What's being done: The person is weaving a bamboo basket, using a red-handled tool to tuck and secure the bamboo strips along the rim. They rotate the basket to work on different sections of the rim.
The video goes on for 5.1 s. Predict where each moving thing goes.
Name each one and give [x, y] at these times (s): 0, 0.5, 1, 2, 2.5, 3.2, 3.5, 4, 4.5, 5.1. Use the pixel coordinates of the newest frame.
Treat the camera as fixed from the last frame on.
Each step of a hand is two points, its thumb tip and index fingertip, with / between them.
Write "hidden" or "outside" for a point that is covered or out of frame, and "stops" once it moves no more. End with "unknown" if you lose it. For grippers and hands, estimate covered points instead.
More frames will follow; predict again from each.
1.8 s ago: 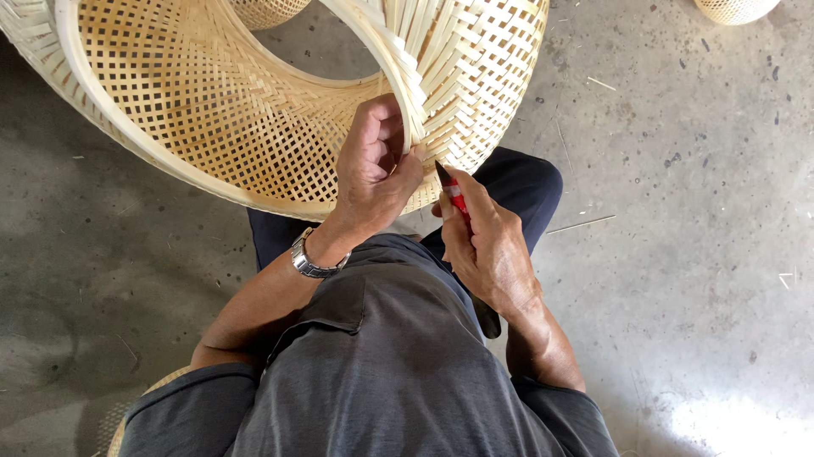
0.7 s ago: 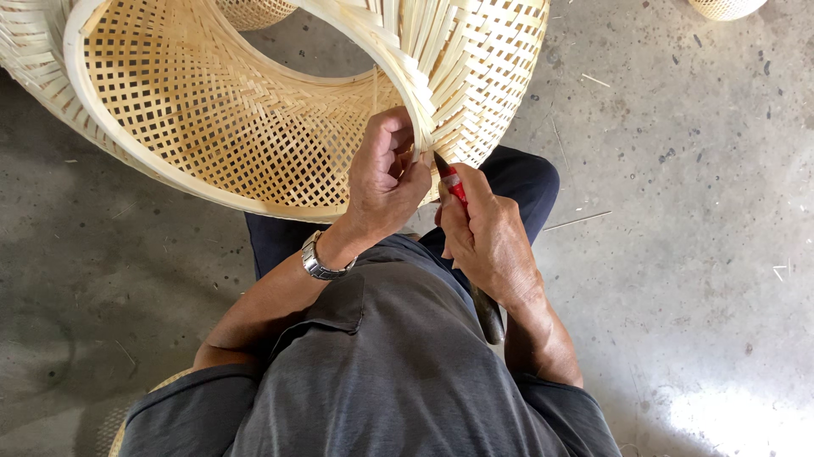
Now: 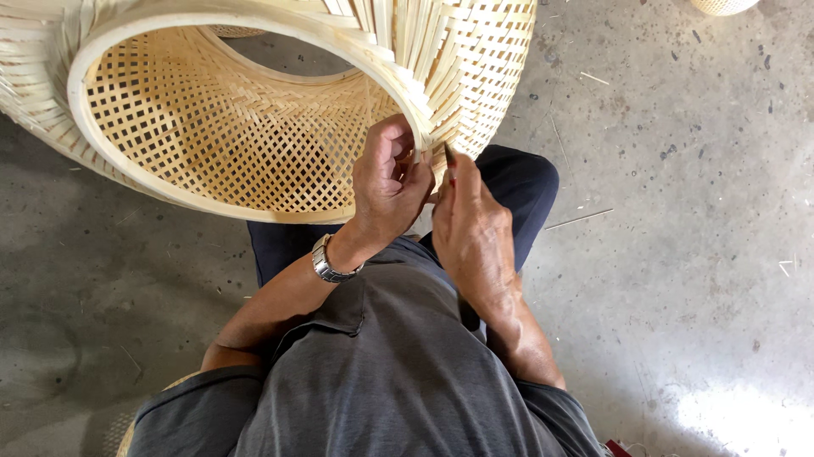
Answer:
large woven bamboo basket: [270, 102] [267, 103] [268, 102] [255, 105] [263, 110] [272, 117] [273, 113] [276, 114] [284, 120] [269, 112]
red-handled knife tool: [466, 213] [456, 213] [454, 213] [443, 218] [450, 205] [482, 196] [495, 175] [487, 178] [490, 184] [455, 219]
left hand: [426, 150]/[415, 119] [425, 147]/[413, 120] [430, 147]/[413, 124] [427, 143]/[414, 116] [420, 144]/[408, 115] [413, 143]/[401, 108] [415, 147]/[405, 106] [418, 140]/[403, 107] [418, 146]/[409, 120] [409, 142]/[401, 107]
right hand: [446, 186]/[451, 159] [441, 190]/[442, 148] [439, 192]/[448, 156] [437, 178]/[443, 153] [436, 170]/[435, 164] [456, 159]/[449, 167] [465, 145]/[461, 154] [456, 156]/[456, 158] [466, 166]/[478, 164] [438, 194]/[439, 181]

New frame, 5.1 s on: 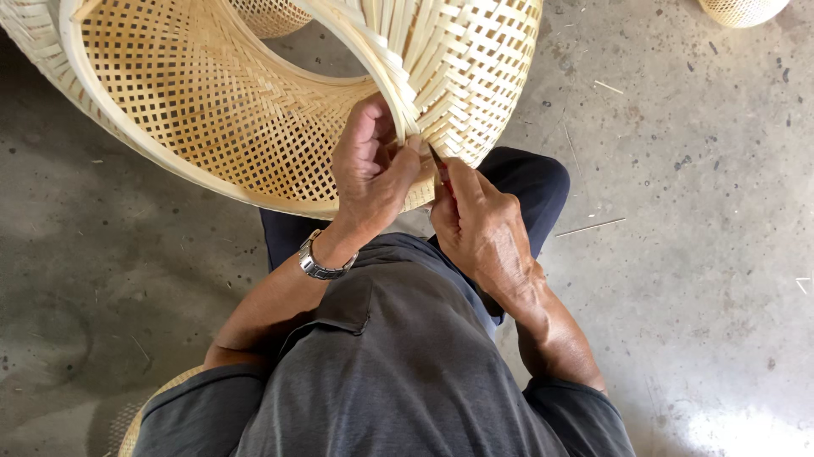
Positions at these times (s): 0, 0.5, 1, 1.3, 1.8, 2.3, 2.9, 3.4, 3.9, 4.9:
large woven bamboo basket: [273, 102] [270, 102] [265, 98] [263, 97] [258, 97] [253, 98] [256, 98] [255, 97] [256, 96] [249, 101]
red-handled knife tool: [460, 213] [457, 213] [456, 206] [463, 203] [462, 201] [479, 185] [476, 210] [472, 214] [465, 216] [506, 154]
left hand: [414, 135]/[407, 98] [417, 134]/[407, 98] [419, 131]/[404, 98] [417, 131]/[406, 100] [411, 128]/[396, 98] [407, 127]/[393, 93] [421, 125]/[406, 92] [425, 123]/[408, 94] [420, 129]/[407, 94] [394, 106]/[378, 57]
right hand: [443, 187]/[444, 174] [438, 181]/[443, 171] [435, 174]/[439, 170] [445, 167]/[443, 162] [447, 179]/[435, 154] [446, 162]/[449, 148] [448, 165]/[455, 173] [445, 162]/[451, 152] [440, 154]/[424, 152] [446, 149]/[448, 101]

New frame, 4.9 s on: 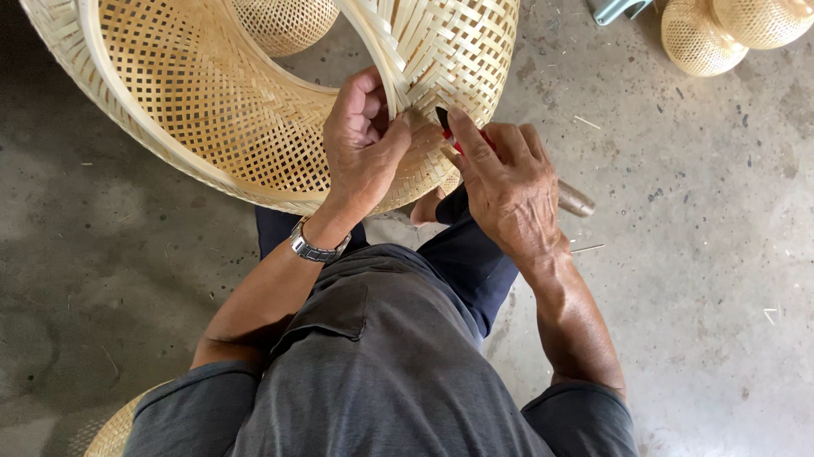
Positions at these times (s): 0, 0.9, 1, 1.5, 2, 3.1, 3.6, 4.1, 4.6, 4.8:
large woven bamboo basket: [273, 99] [273, 104] [273, 104] [269, 103] [285, 110] [294, 118] [292, 119] [281, 113] [289, 126] [311, 135]
red-handled knife tool: [506, 163] [499, 152] [500, 149] [507, 137] [528, 177] [496, 126] [495, 126] [495, 138] [486, 177] [490, 200]
left hand: [405, 115]/[396, 70] [404, 115]/[398, 73] [405, 116]/[399, 74] [407, 117]/[400, 71] [408, 120]/[405, 75] [412, 122]/[410, 74] [410, 121]/[407, 74] [415, 134]/[415, 83] [419, 147]/[431, 104] [431, 168]/[446, 130]
right hand: [451, 156]/[457, 111] [447, 144]/[431, 105] [442, 141]/[429, 105] [446, 143]/[429, 107] [451, 166]/[461, 120] [433, 132]/[427, 101] [429, 130]/[426, 99] [437, 134]/[441, 109] [438, 170]/[465, 143] [442, 191]/[479, 170]

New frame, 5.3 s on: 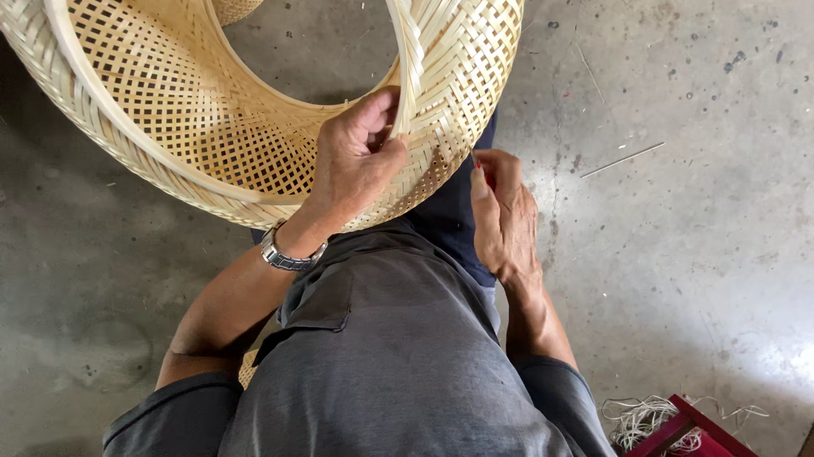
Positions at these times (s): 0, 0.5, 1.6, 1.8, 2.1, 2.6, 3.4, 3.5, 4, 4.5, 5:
red-handled knife tool: [481, 175] [469, 238] [451, 233] [451, 228] [472, 186] [456, 164] [456, 167] [463, 172] [461, 179] [465, 192] [469, 162]
left hand: [401, 133]/[415, 99] [405, 140]/[419, 120] [406, 147]/[418, 117] [403, 146]/[417, 118] [406, 142]/[413, 119] [399, 146]/[411, 127] [395, 138]/[413, 111] [398, 133]/[415, 105] [401, 124]/[409, 114] [401, 136]/[414, 103] [413, 131]/[416, 118]
right hand: [478, 174]/[484, 154] [451, 176]/[431, 172] [437, 164]/[413, 175] [441, 164]/[417, 172] [432, 181]/[443, 148] [417, 157]/[420, 128] [419, 157]/[424, 124] [424, 160]/[432, 124] [421, 164]/[430, 120] [422, 178]/[430, 142] [450, 162]/[457, 150]

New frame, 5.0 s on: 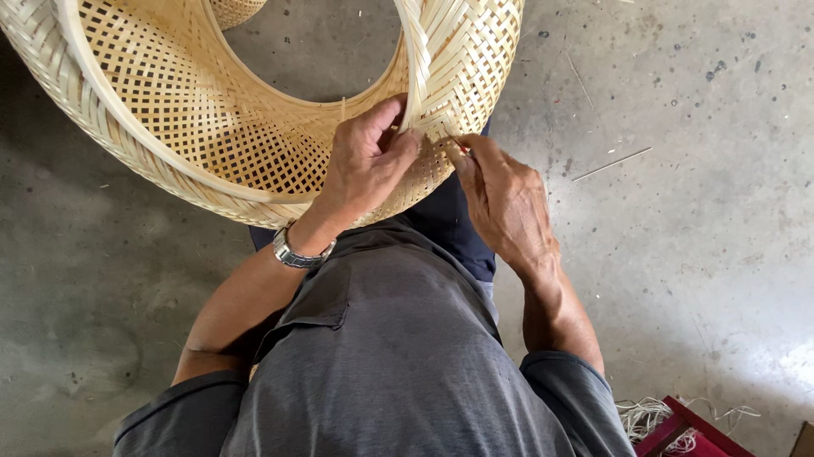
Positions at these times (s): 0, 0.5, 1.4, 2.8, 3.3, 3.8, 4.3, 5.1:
red-handled knife tool: [476, 160] [503, 167] [480, 172] [480, 151] [472, 125] [474, 144] [481, 149] [478, 163]
left hand: [419, 128]/[422, 115] [417, 119]/[418, 110] [417, 117]/[419, 104] [414, 122]/[419, 109] [407, 123]/[419, 80] [410, 125]/[420, 83] [409, 125]/[421, 83] [403, 115]/[422, 92]
right hand: [457, 159]/[463, 148] [455, 148]/[482, 98] [436, 149]/[446, 102] [437, 145]/[451, 104] [437, 118]/[442, 93] [438, 128]/[435, 99] [433, 142]/[429, 108] [430, 140]/[451, 85]

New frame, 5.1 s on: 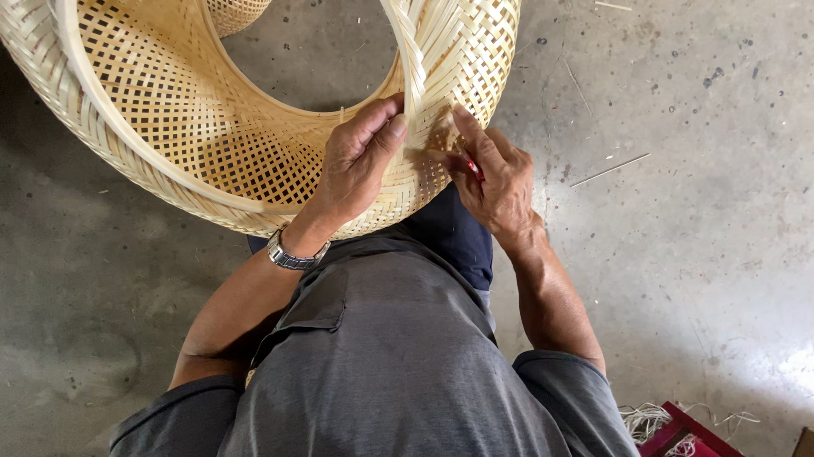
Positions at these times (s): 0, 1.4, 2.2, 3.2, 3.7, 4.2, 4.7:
red-handled knife tool: [476, 170] [496, 171] [495, 187] [486, 182] [490, 186] [482, 152] [495, 139]
left hand: [402, 125]/[419, 102] [414, 143]/[420, 111] [412, 127]/[421, 104] [416, 130]/[422, 105] [415, 132]/[423, 106] [411, 136]/[425, 107] [409, 139]/[424, 112]
right hand: [428, 148]/[448, 95] [450, 156]/[467, 113] [444, 168]/[461, 136] [439, 156]/[450, 123] [439, 162]/[454, 133] [438, 147]/[447, 110] [443, 133]/[442, 111]

